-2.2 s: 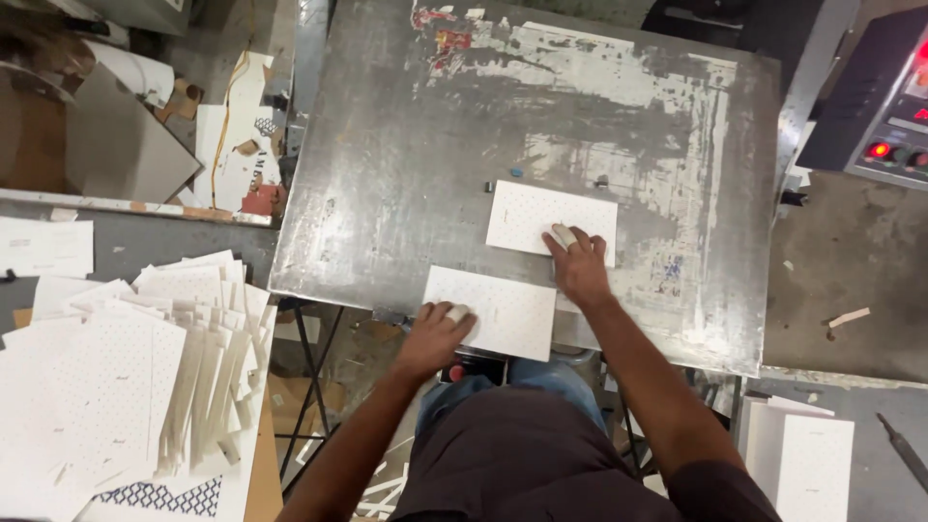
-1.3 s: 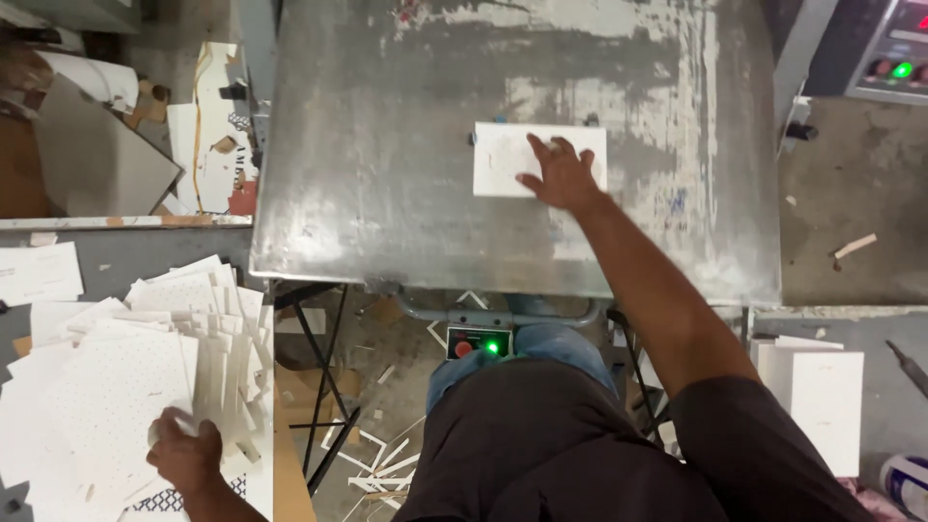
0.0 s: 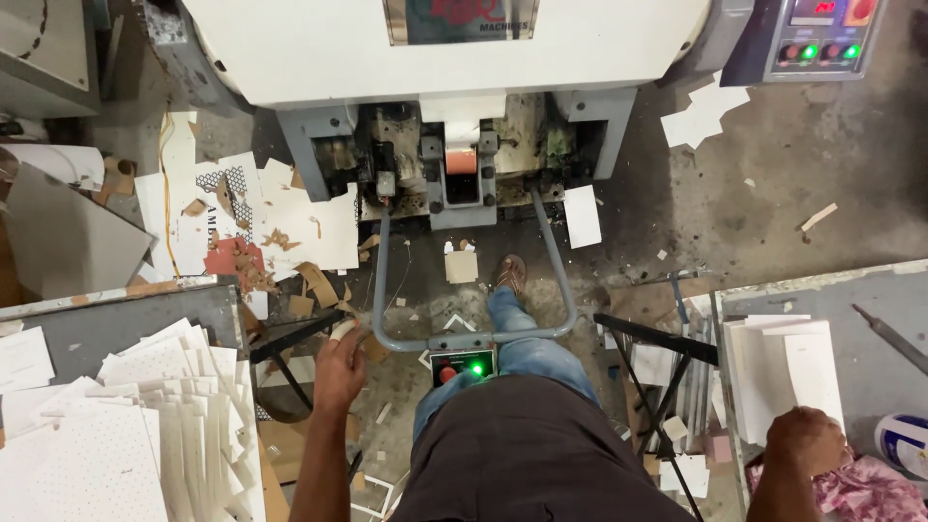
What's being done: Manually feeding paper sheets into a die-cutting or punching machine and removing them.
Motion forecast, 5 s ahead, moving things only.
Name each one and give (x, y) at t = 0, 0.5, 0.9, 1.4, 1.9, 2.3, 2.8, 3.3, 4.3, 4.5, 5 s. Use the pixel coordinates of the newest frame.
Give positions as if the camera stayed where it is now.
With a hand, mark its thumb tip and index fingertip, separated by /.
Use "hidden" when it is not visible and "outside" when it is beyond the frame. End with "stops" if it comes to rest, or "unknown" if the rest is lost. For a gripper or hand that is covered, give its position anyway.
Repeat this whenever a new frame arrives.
white dotted paper sheet: hidden hidden (473, 190) (431, 307) (124, 363) (95, 480) (64, 486) stops
white dotted paper sheet: (812, 380) (899, 316) (664, 150) (480, 215) (470, 206) (468, 177) hidden hidden (460, 130) (468, 195) (427, 316)
white dotted paper sheet: hidden (785, 394) (785, 394) (785, 394) (785, 394) (785, 394) (785, 394) (793, 390) (789, 190) (621, 174) (470, 212)
left hand: (359, 349)/(362, 329) (417, 269)/(429, 248) (499, 244)/(482, 202) (433, 336)/(445, 317) (138, 432)/(145, 403) (143, 508)/(142, 513) (196, 445)/(178, 442) (290, 374)/(283, 355) (489, 206)/(489, 168) (494, 260)/(479, 214) (424, 355)/(434, 326)
right hand: (798, 421)/(800, 436) (889, 374)/(886, 371) (708, 193)/(706, 181) (512, 245)/(497, 229) (499, 241)/(487, 210) (477, 196)/(484, 159) (661, 228)/(689, 201) (753, 401)/(779, 401) (806, 248)/(810, 228) (659, 206)/(645, 181) (494, 244)/(477, 221)

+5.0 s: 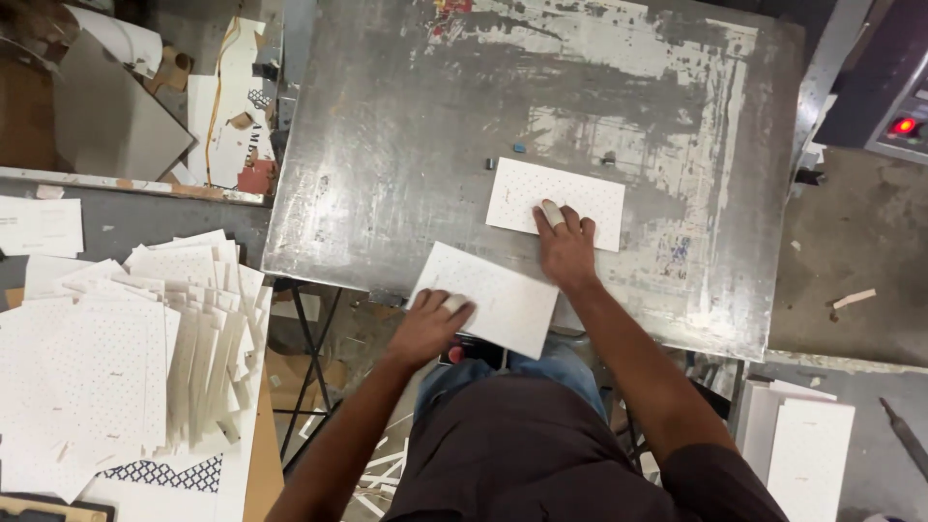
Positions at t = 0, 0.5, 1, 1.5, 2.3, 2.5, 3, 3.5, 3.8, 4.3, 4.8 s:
white dotted paper sheet: (484, 299) (180, 284) (121, 357) (116, 367) (116, 367) (116, 367) (116, 367) (116, 367) (116, 367) hidden hidden
white dotted paper sheet: (555, 204) (550, 201) (581, 118) hidden hidden hidden (568, 168) (497, 287) (438, 292) (104, 345) (91, 366)
white dotted paper sheet: (809, 461) (809, 461) (809, 461) (809, 461) (804, 462) (815, 469) (837, 256) (561, 205) (547, 192) (547, 194) hidden
left hand: (452, 329)/(470, 303) (160, 354)/(176, 333) (165, 394)/(140, 393) (229, 331)/(215, 323) (334, 283)/(334, 264) (390, 267)/(399, 244) (545, 232)/(547, 188) (459, 313)/(480, 292) (395, 321)/(418, 299) (101, 407)/(112, 392) (145, 405)/(120, 410)
right hand: (551, 238)/(540, 210) (533, 236)/(533, 202) (560, 142)/(577, 100) (731, 354)/(797, 354) (754, 462)/(765, 470) (827, 490)/(829, 494) (813, 301)/(822, 276) (556, 238)/(547, 213) (545, 227)/(535, 203) (515, 224)/(534, 182) (706, 190)/(732, 168)

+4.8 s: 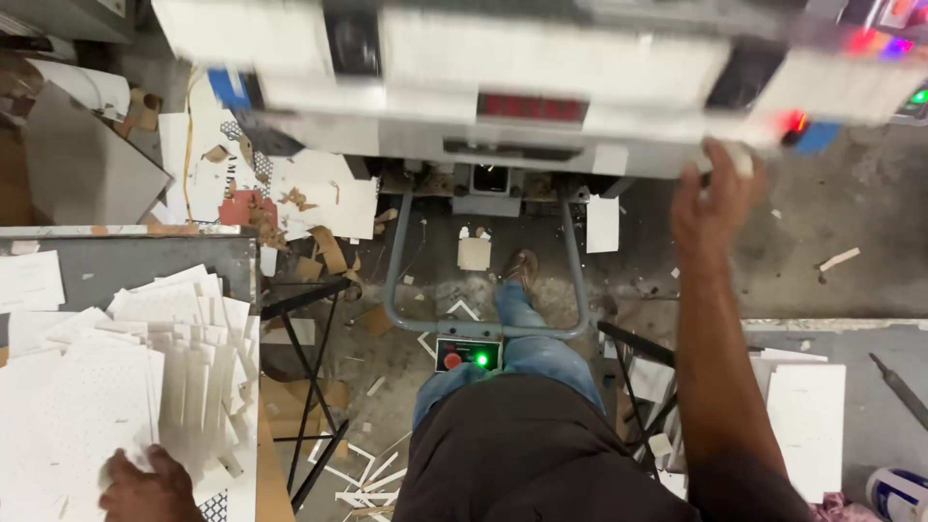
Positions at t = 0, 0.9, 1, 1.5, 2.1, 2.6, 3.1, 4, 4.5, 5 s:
white dotted paper sheet: (99, 421) (117, 424) (117, 424) (117, 424) (117, 424) (117, 424) hidden hidden hidden hidden
white dotted paper sheet: hidden hidden hidden (551, 40) (509, 254) (417, 302) (20, 455) (69, 477) stops
white dotted paper sheet: (806, 429) (811, 421) (816, 422) outside (548, 203) (529, 191) (520, 209) hidden hidden outside
left hand: (157, 453)/(133, 461) (277, 322)/(269, 304) (293, 317)/(288, 295) (470, 216)/(483, 195) (510, 316)/(504, 269) (390, 327)/(398, 298) (111, 463)/(88, 441) (311, 374)/(297, 359) (362, 335)/(362, 319) (444, 249)/(460, 231)
right hand: (685, 171)/(706, 146) (778, 442)/(780, 451) (800, 447)/(792, 464) (927, 352)/(908, 356) (559, 233)/(544, 210) (539, 223)/(529, 192) (521, 215)/(536, 171) unknown

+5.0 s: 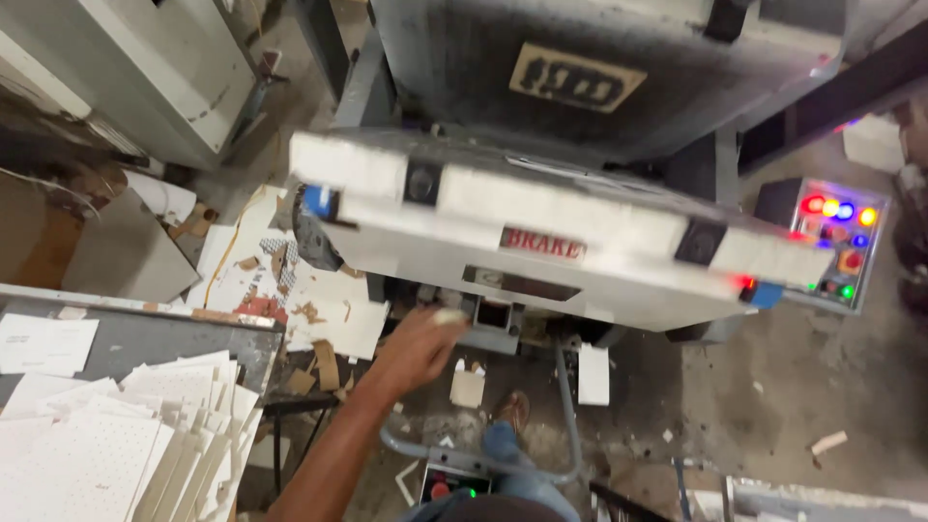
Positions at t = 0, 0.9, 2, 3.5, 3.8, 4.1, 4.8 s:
white dotted paper sheet: (580, 175) (478, 413) (102, 507) (149, 465) stops
white dotted paper sheet: hidden (521, 326) (540, 230) hidden (543, 271) (515, 326) (496, 418)
white dotted paper sheet: hidden outside outside (927, 469) (739, 297) (558, 308) (516, 315)
left hand: (448, 343)/(464, 329) (443, 462)/(464, 439) outside (451, 329)/(458, 311) (535, 322)/(532, 288) (516, 420)/(508, 372) (458, 450)/(470, 432)
right hand: (870, 476)/(876, 467) (548, 370)/(532, 351) (620, 301)/(632, 280) outside (777, 367)/(775, 349) (585, 361)/(572, 338) (548, 364)/(532, 346)

